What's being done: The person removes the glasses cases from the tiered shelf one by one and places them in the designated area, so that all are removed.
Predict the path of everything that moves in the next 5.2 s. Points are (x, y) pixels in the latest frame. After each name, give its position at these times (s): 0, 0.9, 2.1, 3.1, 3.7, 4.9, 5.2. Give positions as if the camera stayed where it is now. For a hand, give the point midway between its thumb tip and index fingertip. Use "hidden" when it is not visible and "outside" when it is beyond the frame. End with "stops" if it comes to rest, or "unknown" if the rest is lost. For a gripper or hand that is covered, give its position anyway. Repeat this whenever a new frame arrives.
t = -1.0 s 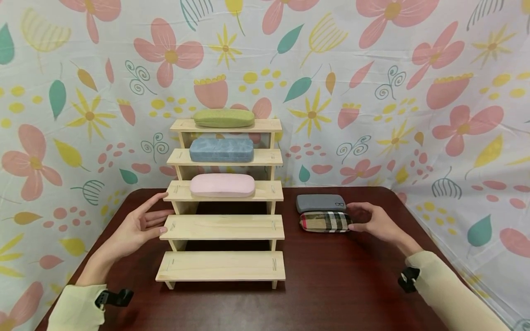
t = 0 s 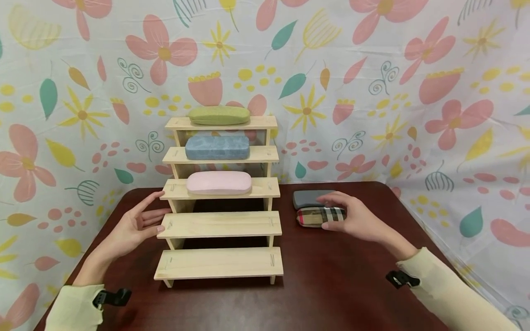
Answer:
right hand: (327, 213) (292, 203) (253, 180) (240, 182) stops

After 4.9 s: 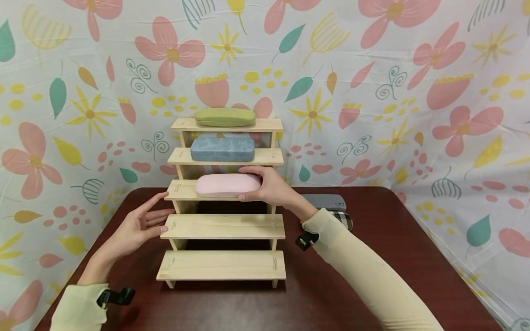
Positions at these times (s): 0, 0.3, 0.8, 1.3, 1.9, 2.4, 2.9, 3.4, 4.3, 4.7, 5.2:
pink glasses case: (229, 185) (229, 185) (229, 186) (231, 187) (240, 187) (250, 188) (263, 190) (279, 193) (316, 198) (330, 205) (341, 214)
right hand: (247, 184) (246, 184) (247, 185) (249, 186) (259, 186) (270, 187) (283, 188) (299, 192) (336, 198) (351, 205) (362, 214)

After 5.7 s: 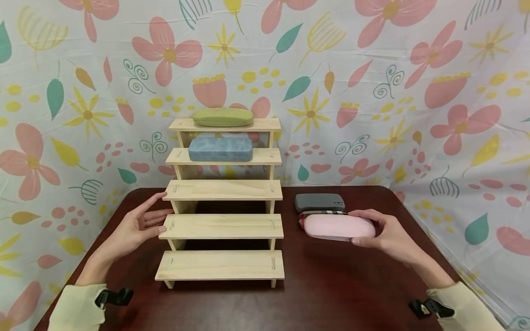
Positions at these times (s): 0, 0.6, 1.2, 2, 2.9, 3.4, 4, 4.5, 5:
pink glasses case: (340, 228) (336, 236) (334, 240) stops
right hand: (358, 227) (354, 235) (352, 237) (351, 237) (350, 239) (353, 240) (358, 240) stops

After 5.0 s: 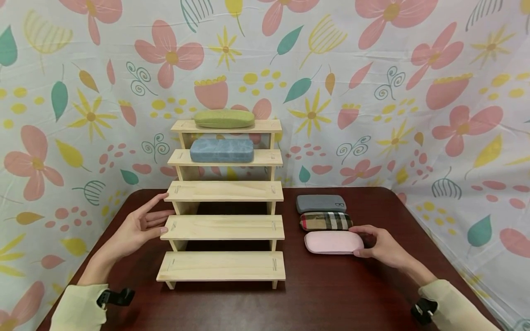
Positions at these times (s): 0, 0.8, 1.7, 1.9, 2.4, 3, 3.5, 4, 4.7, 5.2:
right hand: (359, 240) (359, 240) (362, 231) (359, 225) (343, 210) (310, 184) (285, 164) (267, 150) (250, 148) (249, 148)

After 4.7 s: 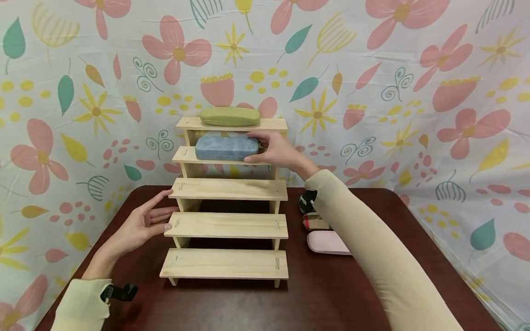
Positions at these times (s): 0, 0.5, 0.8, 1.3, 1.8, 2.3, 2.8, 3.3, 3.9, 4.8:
blue glasses case: (227, 149) (229, 149) (236, 150) (236, 150) (239, 152) (241, 152) (242, 154) (247, 154) (257, 158) (291, 168)
right hand: (255, 147) (254, 146) (261, 148) (258, 147) (261, 147) (261, 148) (263, 149) (269, 150) (281, 154) (312, 164)

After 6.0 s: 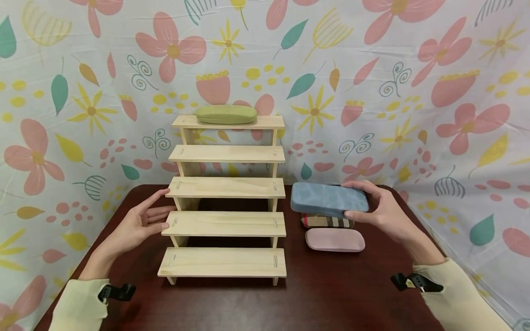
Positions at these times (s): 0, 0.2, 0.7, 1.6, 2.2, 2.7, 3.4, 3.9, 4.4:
blue glasses case: (330, 200) (333, 209) (341, 229) (351, 264) (347, 267) stops
right hand: (353, 199) (355, 207) (363, 228) (371, 259) (366, 263) stops

